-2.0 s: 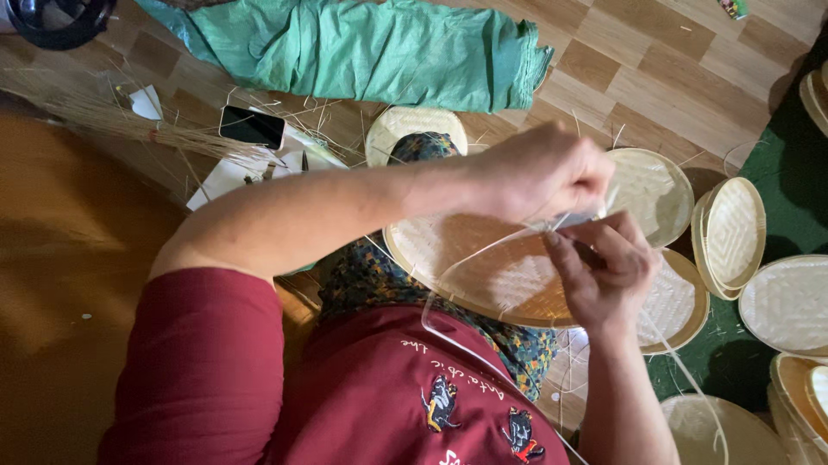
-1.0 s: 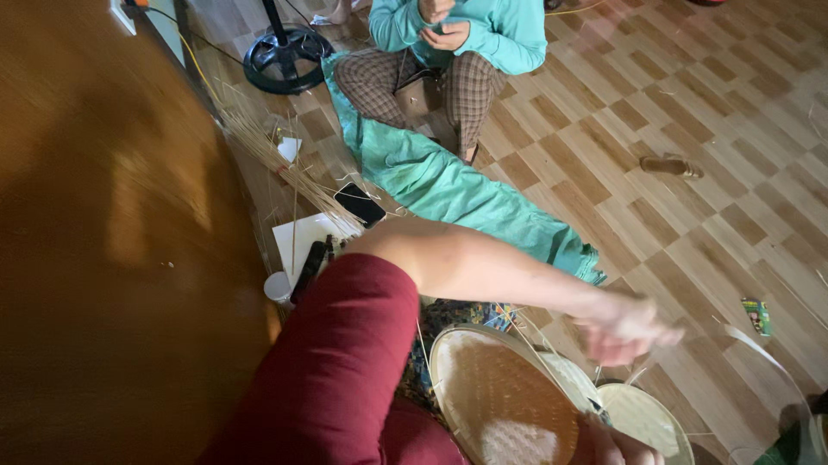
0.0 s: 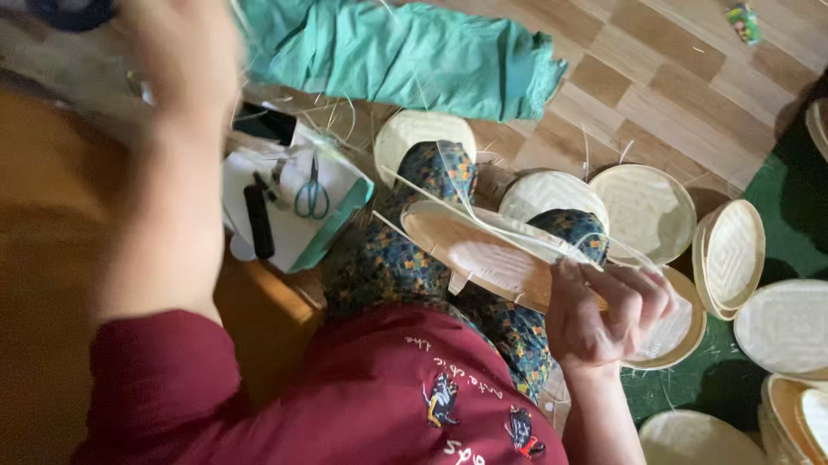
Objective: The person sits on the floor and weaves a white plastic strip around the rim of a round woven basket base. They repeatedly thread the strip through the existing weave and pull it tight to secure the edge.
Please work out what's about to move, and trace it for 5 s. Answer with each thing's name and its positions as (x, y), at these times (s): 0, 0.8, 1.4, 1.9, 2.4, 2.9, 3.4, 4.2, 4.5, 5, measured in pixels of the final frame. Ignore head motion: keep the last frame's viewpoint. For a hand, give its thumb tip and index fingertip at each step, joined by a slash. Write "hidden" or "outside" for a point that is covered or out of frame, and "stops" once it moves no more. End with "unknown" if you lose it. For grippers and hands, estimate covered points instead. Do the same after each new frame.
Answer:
round woven bamboo basket: (505, 258) (505, 255) (509, 257) (533, 273) (524, 268) (521, 264) (512, 258) (523, 257) (534, 251) (542, 256)
long white plastic strip: (453, 207) (647, 211) (476, 198) (327, 185) (502, 199) (513, 186) (564, 176) (532, 169) (613, 160) (733, 146)
left hand: outside (570, 208)/(568, 199) unknown
right hand: (561, 267)/(563, 277) (561, 231)/(567, 235) (555, 274)/(553, 274) (554, 285)/(557, 279) (548, 283)/(551, 277) (548, 278)/(552, 279) (552, 283)/(553, 276) (574, 250)/(586, 208) (607, 213)/(602, 216) (628, 204)/(619, 206)

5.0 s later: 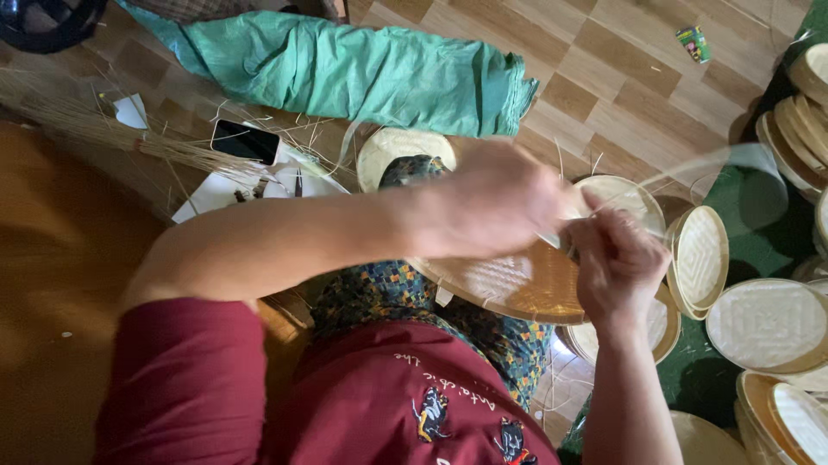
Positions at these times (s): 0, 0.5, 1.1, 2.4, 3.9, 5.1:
round woven bamboo basket: (511, 271) (513, 262) (496, 278) (595, 215) (528, 266) (511, 241)
long white plastic strip: (673, 168) (358, 122) (667, 162) (759, 138) (619, 161) (658, 79)
left hand: (544, 192)/(532, 204) (286, 5)/(291, 8) (521, 181)/(507, 188) (143, 123)/(144, 125) (539, 264)/(528, 249) (564, 173)/(548, 159)
right hand: (587, 221)/(579, 222) (626, 217)/(623, 220) (582, 229)/(593, 194) (709, 188)/(714, 171) (555, 314)/(671, 289) (574, 232)/(656, 201)

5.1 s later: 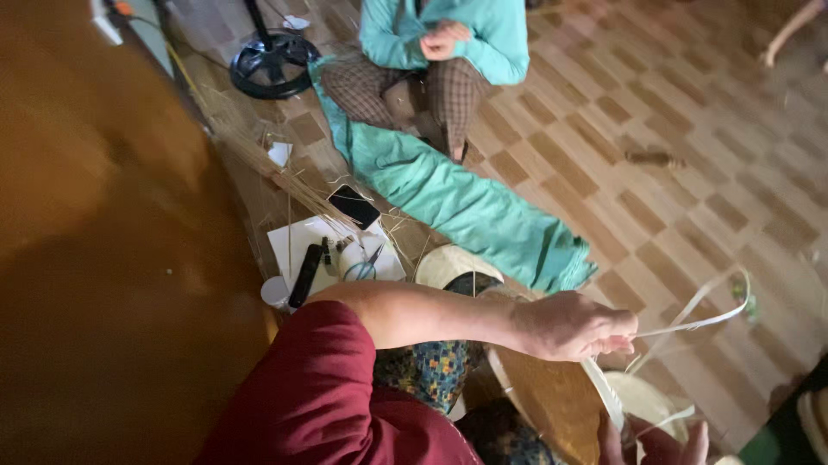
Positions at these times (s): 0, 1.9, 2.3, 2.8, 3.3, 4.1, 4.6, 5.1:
round woven bamboo basket: (556, 394) (561, 374) (573, 393) (561, 394) (556, 416) (559, 412) (555, 414) (548, 410)
long white plastic strip: (718, 316) (690, 332) (713, 376) (701, 383) (678, 399) (670, 405) (677, 405) (679, 408)
left hand: (628, 352)/(617, 336) (623, 363)/(602, 361) (639, 397)/(618, 389) (626, 406)/(610, 390) (605, 425)/(615, 409) (600, 432)/(587, 418) (601, 431)/(592, 414) (598, 436)/(592, 423)

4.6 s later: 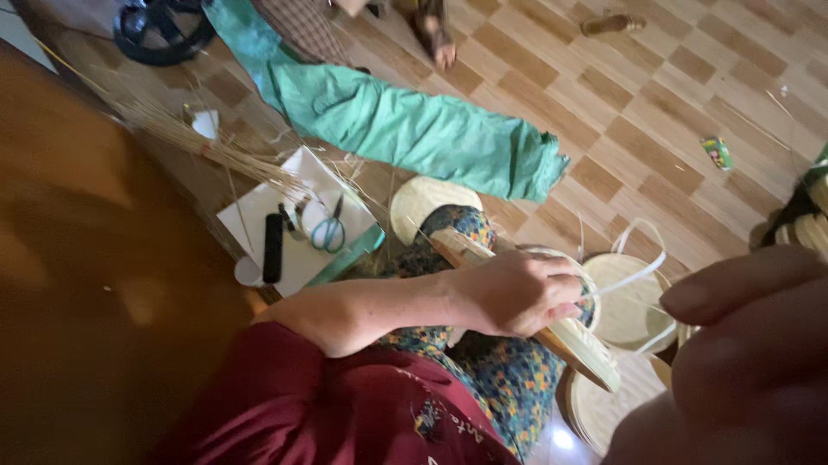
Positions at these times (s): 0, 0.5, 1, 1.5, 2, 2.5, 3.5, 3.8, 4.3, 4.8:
round woven bamboo basket: (530, 310) (524, 308) (523, 306) (527, 302) (520, 281) (543, 276) (553, 267) (542, 269) stops
long white plastic strip: (647, 269) (650, 270) (648, 269) (645, 242) (643, 206) (647, 183) (452, 252) (680, 236) (483, 307) (543, 259)
left hand: (576, 314)/(566, 301) (576, 319)/(568, 309) (577, 318)/(568, 305) (579, 292)/(566, 280) (594, 292)/(600, 270) (562, 257)/(569, 261) (325, 303)/(326, 304) (557, 267)/(560, 244) (503, 289)/(502, 284) (409, 278)/(408, 273)
right hand: (731, 385)/(698, 363) (745, 384)/(719, 353) (705, 376)/(696, 337) (640, 333)/(663, 314) (575, 275)/(585, 258) (580, 257)/(589, 247) (642, 235)/(648, 234) (628, 254)/(636, 234) (628, 248)/(637, 229) (630, 256)/(640, 238)

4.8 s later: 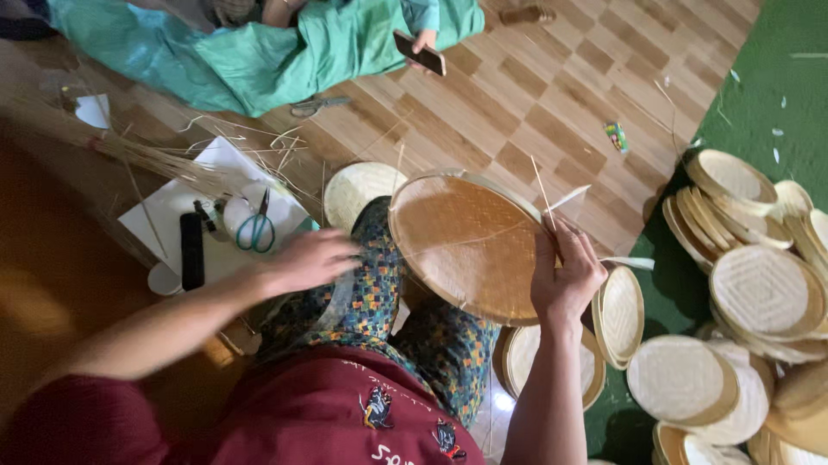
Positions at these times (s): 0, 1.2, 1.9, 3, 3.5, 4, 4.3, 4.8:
round woven bamboo basket: (474, 247) (461, 258) (458, 258) (432, 275) (430, 278) (439, 279) (435, 280) (420, 271)
long white plastic strip: (472, 240) (425, 266) (348, 263) (379, 433) (379, 404) (398, 438) outside (426, 411)
left hand: (347, 269)/(346, 263) (509, 256)/(515, 250) (385, 280)/(384, 283) (488, 351)/(515, 335) (468, 322)/(484, 310) (466, 336)/(472, 323) (460, 358)/(459, 338) (466, 315)/(462, 309)
right hand: (545, 233)/(551, 217) (525, 260)/(531, 256) (515, 255)/(523, 243) (468, 317)/(482, 313) (465, 313)/(476, 323) (470, 312)/(475, 314) (465, 318)/(473, 312) (459, 310)/(466, 309)

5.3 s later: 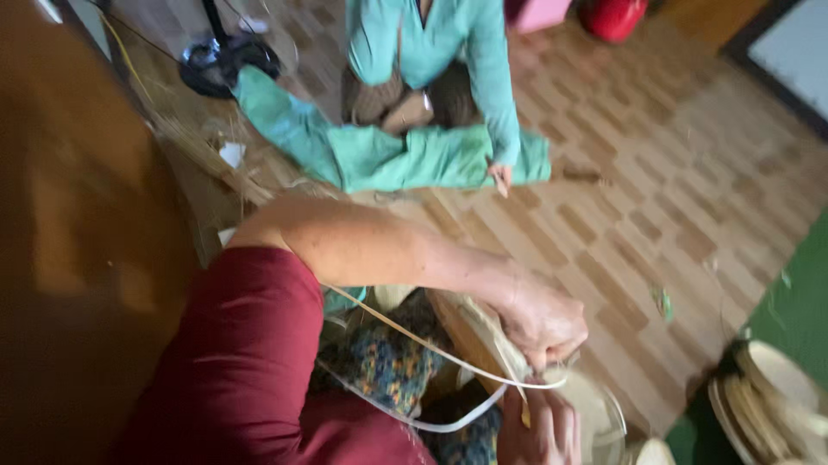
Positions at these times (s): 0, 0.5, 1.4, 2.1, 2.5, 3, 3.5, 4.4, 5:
round woven bamboo basket: (485, 349) (497, 362) (514, 370) (532, 360) (517, 364) (536, 361) (587, 381) (521, 354) (525, 359)
long white plastic strip: (479, 372) (477, 357) (490, 387) (530, 411) (531, 405) (541, 367) (473, 306) (548, 344) (539, 365)
left hand: (541, 363)/(538, 351) (545, 383)/(541, 364) (568, 392)/(563, 380) (558, 369)/(572, 361) (548, 362)/(557, 369) (440, 381)/(448, 384) (332, 192)/(345, 196) (574, 360)/(569, 358) (481, 369)/(473, 364)
right hand: (512, 376)/(532, 373) (536, 387)/(551, 387) (538, 390)/(558, 392) (588, 360)/(614, 359) (576, 365)/(597, 365) (610, 354)/(621, 374) (682, 389)/(683, 398) (606, 344)/(613, 351) (619, 348)/(625, 358)

